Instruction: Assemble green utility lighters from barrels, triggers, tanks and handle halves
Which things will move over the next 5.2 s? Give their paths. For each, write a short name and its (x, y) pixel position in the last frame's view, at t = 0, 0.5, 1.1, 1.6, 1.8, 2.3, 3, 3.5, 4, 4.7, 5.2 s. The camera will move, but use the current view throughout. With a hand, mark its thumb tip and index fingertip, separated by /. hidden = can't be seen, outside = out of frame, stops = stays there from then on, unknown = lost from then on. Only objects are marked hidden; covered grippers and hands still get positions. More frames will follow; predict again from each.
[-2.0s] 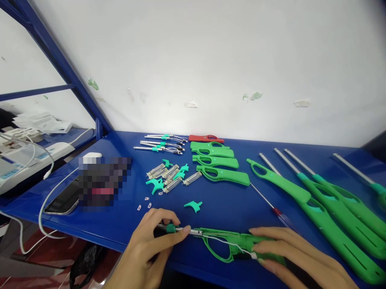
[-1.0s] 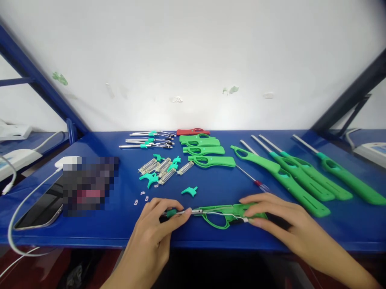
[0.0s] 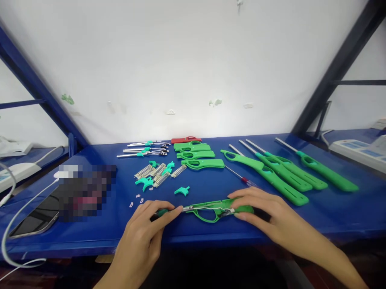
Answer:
metal barrel with teal collar and wires: (165, 211) (167, 212) (168, 212) (178, 209) (178, 209) (178, 209) (167, 206) (166, 205) (168, 205) stops
teal trigger: (182, 190) (182, 190) (182, 190) (182, 190) (182, 190) (183, 186) (212, 209) (211, 208) (213, 208) (216, 210) (216, 210)
left hand: (160, 215)/(185, 207) (162, 216)/(185, 207) (163, 216)/(183, 207) (177, 185)/(177, 174) (179, 186)/(176, 176) (177, 186)/(181, 183) (194, 202)/(208, 204) (197, 202)/(207, 204) (198, 202)/(208, 205) (200, 205)/(211, 208) (196, 205)/(212, 205)
right hand: (236, 216)/(230, 212) (230, 208)/(226, 209) (228, 206)/(225, 206) (230, 207)/(225, 210) (230, 207)/(225, 209) (230, 209)/(225, 209) (229, 209)/(225, 209) (225, 205)/(222, 206) (225, 208)/(228, 209) stops

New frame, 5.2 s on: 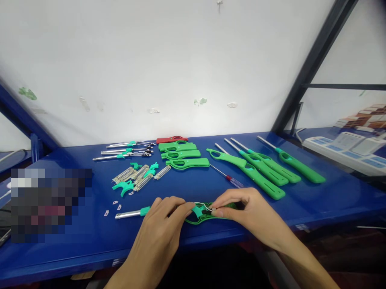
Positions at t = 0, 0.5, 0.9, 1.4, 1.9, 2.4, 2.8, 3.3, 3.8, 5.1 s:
left hand: (178, 208)/(195, 206) (178, 211)/(198, 209) (177, 209)/(198, 208) (180, 211)/(197, 212) (181, 211)/(197, 214) (184, 210)/(196, 216) (185, 210)/(196, 217) (180, 207)/(196, 206) (177, 206)/(195, 205) (183, 210)/(197, 208)
right hand: (208, 211)/(212, 211) (206, 211)/(212, 213) (207, 214)/(213, 215) (209, 218)/(215, 218) (207, 214)/(214, 215) (207, 216)/(217, 219) (208, 218)/(214, 218) (211, 217)/(207, 213) (209, 217)/(206, 215) (210, 217)/(209, 215)

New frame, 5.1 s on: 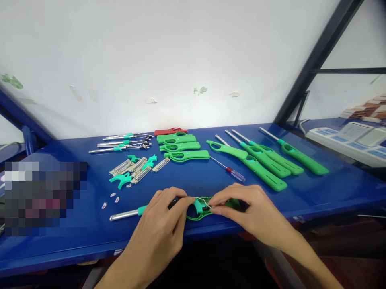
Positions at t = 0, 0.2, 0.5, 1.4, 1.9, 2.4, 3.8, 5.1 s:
open green handle half: (210, 206) (210, 206) (209, 205) (209, 204) (209, 205) (211, 205) (207, 197) (205, 196)
metal barrel with teal collar and wires: (144, 210) (144, 210) (144, 210) (164, 203) (169, 206) (123, 216) (125, 212) (152, 208)
teal trigger: (199, 206) (199, 206) (199, 206) (198, 206) (198, 206) (198, 206) (194, 197) (195, 198)
left hand: (182, 203)/(196, 200) (193, 209)/(198, 202) (193, 209)/(197, 202) (170, 202)/(179, 190) (166, 200)/(172, 210) (175, 202)/(178, 206) (171, 196)/(185, 196) (126, 186)/(123, 184)
right hand: (209, 209)/(208, 207) (208, 209)/(209, 206) (211, 206)/(211, 211) (211, 213)/(215, 212) (211, 213)/(217, 215) (210, 213)/(208, 203) (209, 210)/(199, 193) (173, 171)/(167, 166)

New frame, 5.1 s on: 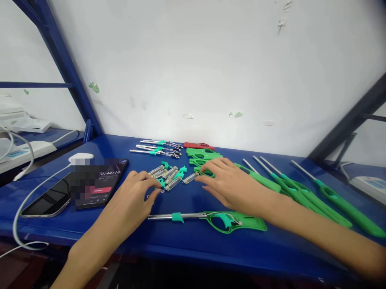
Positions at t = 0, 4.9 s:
clear fuel tank: (191, 178) (247, 188)
right hand: (205, 186)/(200, 180) (242, 191)/(253, 197)

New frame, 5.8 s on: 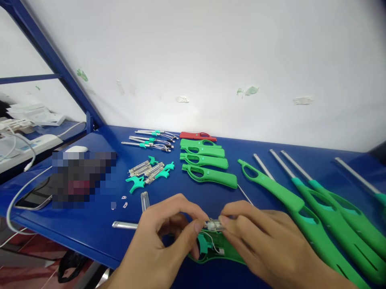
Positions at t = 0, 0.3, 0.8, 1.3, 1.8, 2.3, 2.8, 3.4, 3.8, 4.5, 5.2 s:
open green handle half: (224, 249) (224, 249) (224, 249) (224, 249) (225, 248) (216, 247) (213, 246) (214, 248) (214, 246) stops
metal barrel with teal collar and wires: (130, 226) (130, 226) (130, 226) (130, 226) (143, 226) (132, 224) (130, 224) (133, 221) (132, 222) (136, 219) (143, 219)
clear fuel tank: (218, 226) (221, 228) (218, 241) (223, 231) (242, 221) (229, 256) (227, 278) (227, 277) (229, 278) (228, 263) (230, 264)
small white valve lever: (206, 224) (208, 229) (207, 241) (212, 233) (236, 222) (222, 268) (226, 273) (231, 281) (234, 282) (220, 272) (221, 273)
left hand: (207, 218)/(207, 234) (216, 228)/(202, 230) (214, 237)/(172, 250) (213, 224)/(184, 237) (202, 229)/(210, 232) (193, 237)/(201, 237) (194, 234)/(197, 241) (180, 235)/(193, 245) (183, 234)/(197, 239) (188, 233)/(192, 246) (196, 240)/(195, 246)
right hand: (229, 221)/(227, 234) (232, 221)/(225, 230) (242, 244)/(216, 242) (241, 227)/(226, 229) (223, 221)/(225, 215) (230, 229)/(224, 248) (236, 241)/(224, 256) (234, 244)/(222, 253) (237, 243)/(217, 249) (235, 237)/(217, 235) (232, 236)/(218, 237)

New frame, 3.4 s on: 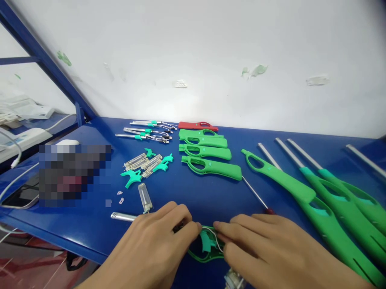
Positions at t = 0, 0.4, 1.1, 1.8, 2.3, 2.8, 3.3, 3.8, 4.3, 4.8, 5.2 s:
open green handle half: (217, 244) (217, 242) (220, 243) (221, 244) (222, 245) (232, 260) (240, 257) stops
metal barrel with teal collar and wires: (129, 218) (127, 219) (131, 217) (139, 216) (138, 216) (153, 213) (147, 209) (150, 210) stops
teal trigger: (207, 241) (207, 239) (209, 241) (210, 241) (210, 242) (214, 247) stops
clear fuel tank: (235, 279) (236, 280) (235, 264) (237, 264) outside (253, 270) (257, 273) (244, 221) (241, 221) (235, 225) (229, 227)
small white valve lever: (239, 283) (242, 284) (227, 274) (227, 274) (236, 276) (247, 279) (252, 286) (232, 224) (229, 226) (229, 228) (225, 229)
left hand: (181, 231)/(194, 241) (183, 230)/(199, 235) (189, 230)/(194, 243) (199, 238)/(197, 243) (193, 236)/(193, 251) (189, 236)/(197, 249) (210, 219)/(220, 210) (210, 219)/(222, 217) (210, 220)/(222, 221) (214, 221)/(223, 225) (216, 222)/(221, 227)
right hand: (242, 244)/(227, 250) (245, 242)/(221, 246) (244, 236)/(221, 231) (239, 233)/(222, 233) (209, 252)/(218, 230) (236, 231)/(232, 237) (240, 233)/(243, 253) (244, 239)/(232, 207) (239, 227)/(232, 225) (238, 223)/(233, 231) (234, 228)/(231, 234)

